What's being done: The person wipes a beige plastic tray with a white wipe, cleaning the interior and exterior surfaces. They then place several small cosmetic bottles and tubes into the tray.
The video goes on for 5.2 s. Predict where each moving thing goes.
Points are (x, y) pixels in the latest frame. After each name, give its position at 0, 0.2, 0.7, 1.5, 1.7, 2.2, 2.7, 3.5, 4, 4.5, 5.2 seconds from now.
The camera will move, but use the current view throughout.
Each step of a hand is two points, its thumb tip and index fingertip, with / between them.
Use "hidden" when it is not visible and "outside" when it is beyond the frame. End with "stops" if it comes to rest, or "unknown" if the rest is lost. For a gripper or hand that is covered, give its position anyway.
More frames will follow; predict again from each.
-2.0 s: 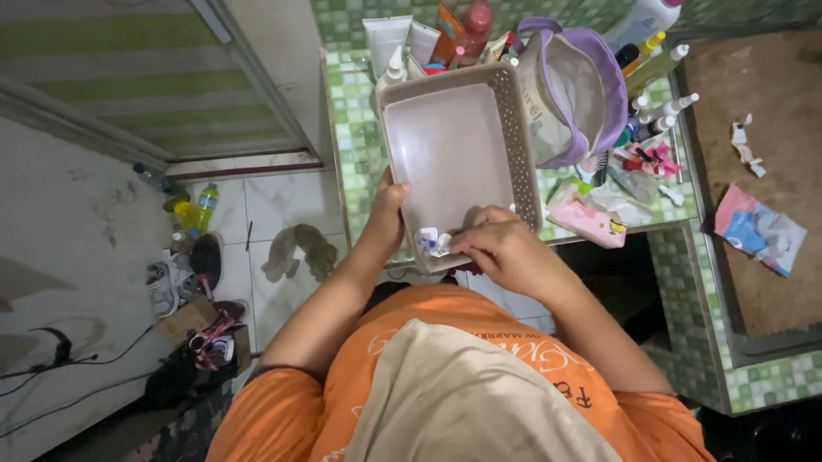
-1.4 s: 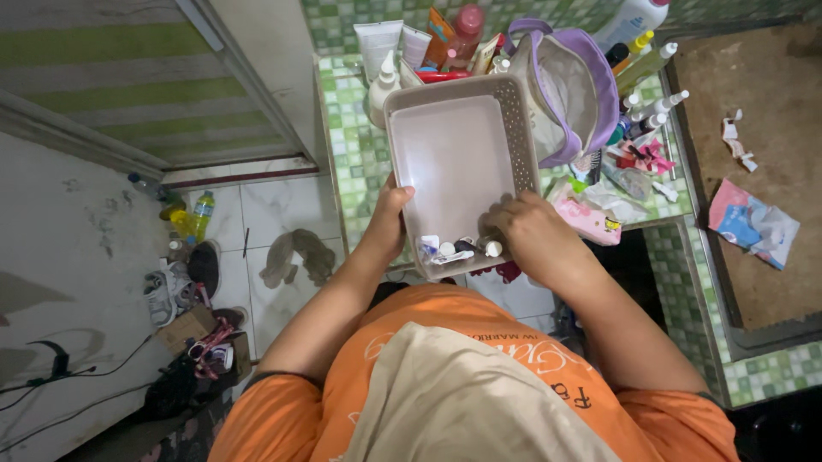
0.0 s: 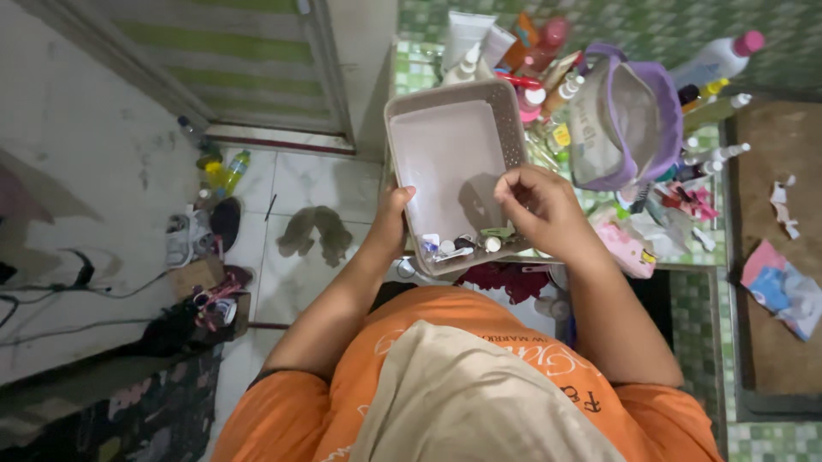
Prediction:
beige plastic tray: (459, 175) (431, 171) (336, 170) (248, 185) (258, 181) (373, 183) (429, 189) (451, 185) (426, 143) stops
white wet wipe: hidden hidden hidden hidden hidden (567, 232) (567, 232) (525, 183) (539, 199) (553, 186) (514, 174)
small white cosmetic tube: hidden hidden hidden hidden hidden hidden hidden (535, 135) (535, 135) (516, 120) (524, 143)
left hand: (410, 190)/(420, 167) (396, 187)/(408, 159) (334, 185)/(349, 159) (260, 210)/(269, 185) (268, 211)/(272, 187) (354, 202)/(357, 187) (385, 208)/(386, 207) (396, 188)/(363, 153) (510, 151)/(507, 120) (511, 129)/(500, 118) (511, 155)/(514, 144)
right hand: (496, 197)/(498, 194) (453, 225)/(447, 211) (400, 155)/(401, 149) (360, 58)/(358, 64) (361, 113)/(346, 94) (441, 185)/(438, 170) (493, 190)/(494, 177) (552, 187)/(552, 181) (564, 185)/(567, 180) (582, 176)/(583, 168) (519, 177)/(516, 181)

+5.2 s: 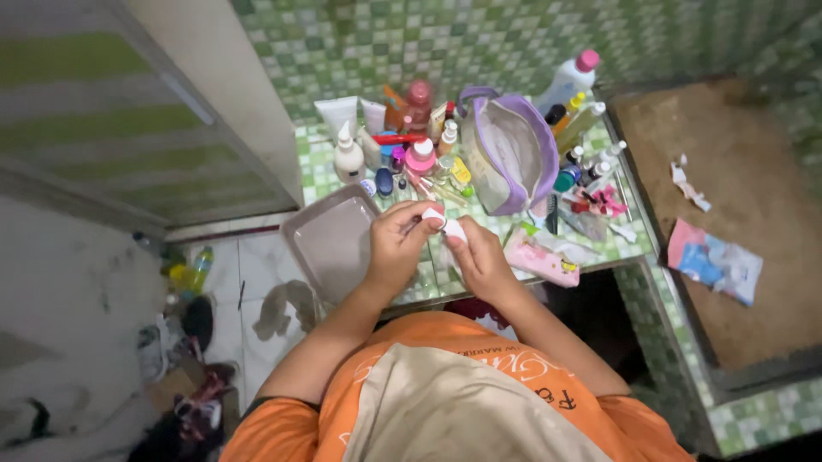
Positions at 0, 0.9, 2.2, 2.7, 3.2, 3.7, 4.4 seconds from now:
white wet wipe: (453, 231) (490, 218) (473, 219) (468, 214) (476, 214) (490, 192) (476, 215)
small white cosmetic tube: (435, 218) (475, 194) (465, 204) (455, 199) (466, 204) (475, 188) (481, 188)
left hand: (438, 222)/(438, 211) (465, 187)/(471, 180) (468, 202)/(471, 178) (453, 187)/(450, 171) (452, 183)/(467, 161) (463, 157)/(484, 131) (490, 175)/(476, 160)
right hand: (453, 237)/(453, 240) (503, 206)/(482, 221) (491, 214)/(466, 209) (469, 228)/(460, 205) (479, 229)/(460, 208) (494, 206)/(475, 186) (497, 180)/(464, 190)

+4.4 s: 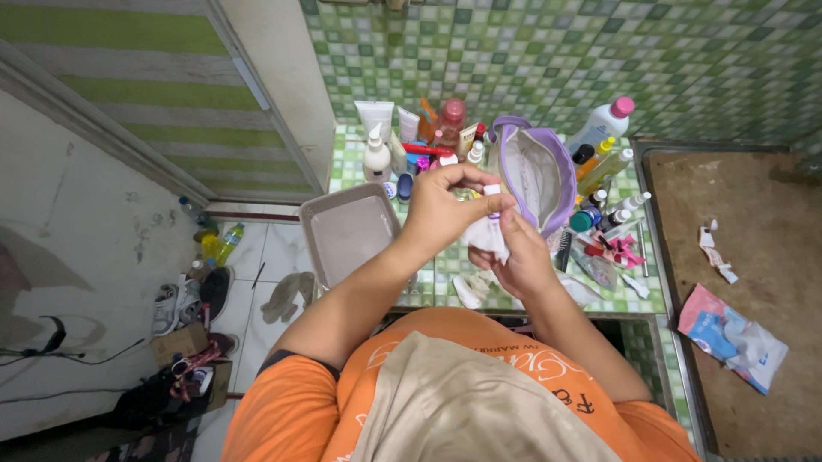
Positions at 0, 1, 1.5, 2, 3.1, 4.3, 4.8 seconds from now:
white wet wipe: (487, 237) (479, 252) (521, 224) (482, 224) (465, 215) (492, 228) (514, 215)
small white cosmetic tube: (493, 205) (488, 211) (478, 209) (472, 224) hidden hidden hidden
left hand: (507, 199)/(497, 182) (489, 196)/(488, 177) (483, 206)/(488, 167) (481, 236)/(452, 153) (465, 228)/(438, 160) (471, 227)/(499, 204) (493, 204)/(522, 189)
right hand: (513, 207)/(480, 210) (495, 242)/(480, 238) (546, 221)/(529, 213) (495, 223)/(484, 209) (481, 195)/(473, 204) (474, 232)/(494, 226) (514, 227)/(515, 204)

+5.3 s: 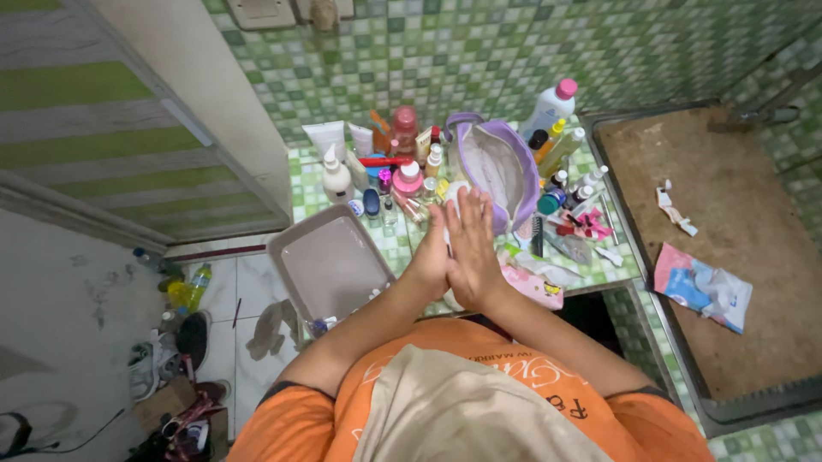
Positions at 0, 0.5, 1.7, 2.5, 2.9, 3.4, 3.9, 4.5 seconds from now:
white wet wipe: (453, 205) (428, 213) (486, 192) (452, 219) (481, 220) (445, 260) (439, 230) (440, 223)
small white cosmetic tube: hidden (431, 195) (418, 208) (441, 224) (452, 235) (443, 251) (411, 229) (412, 233)
crumpled white wipe: (457, 298) (457, 298) (457, 298) (457, 298) (457, 298) (457, 298) (457, 298) (454, 271)
left hand: (430, 207)/(470, 194) (412, 192)/(453, 173) (393, 187)/(420, 179) (429, 204)/(460, 212) (438, 218)/(475, 208) (437, 239)/(468, 244) (399, 214)/(427, 197) (401, 218)/(426, 201)
right hand: (446, 258)/(451, 204) (424, 289)/(439, 208) (514, 206)/(514, 189) (457, 221)/(460, 191) (497, 180)/(490, 188) (447, 227)/(443, 222) (439, 236)/(440, 210) (457, 272)/(453, 257)

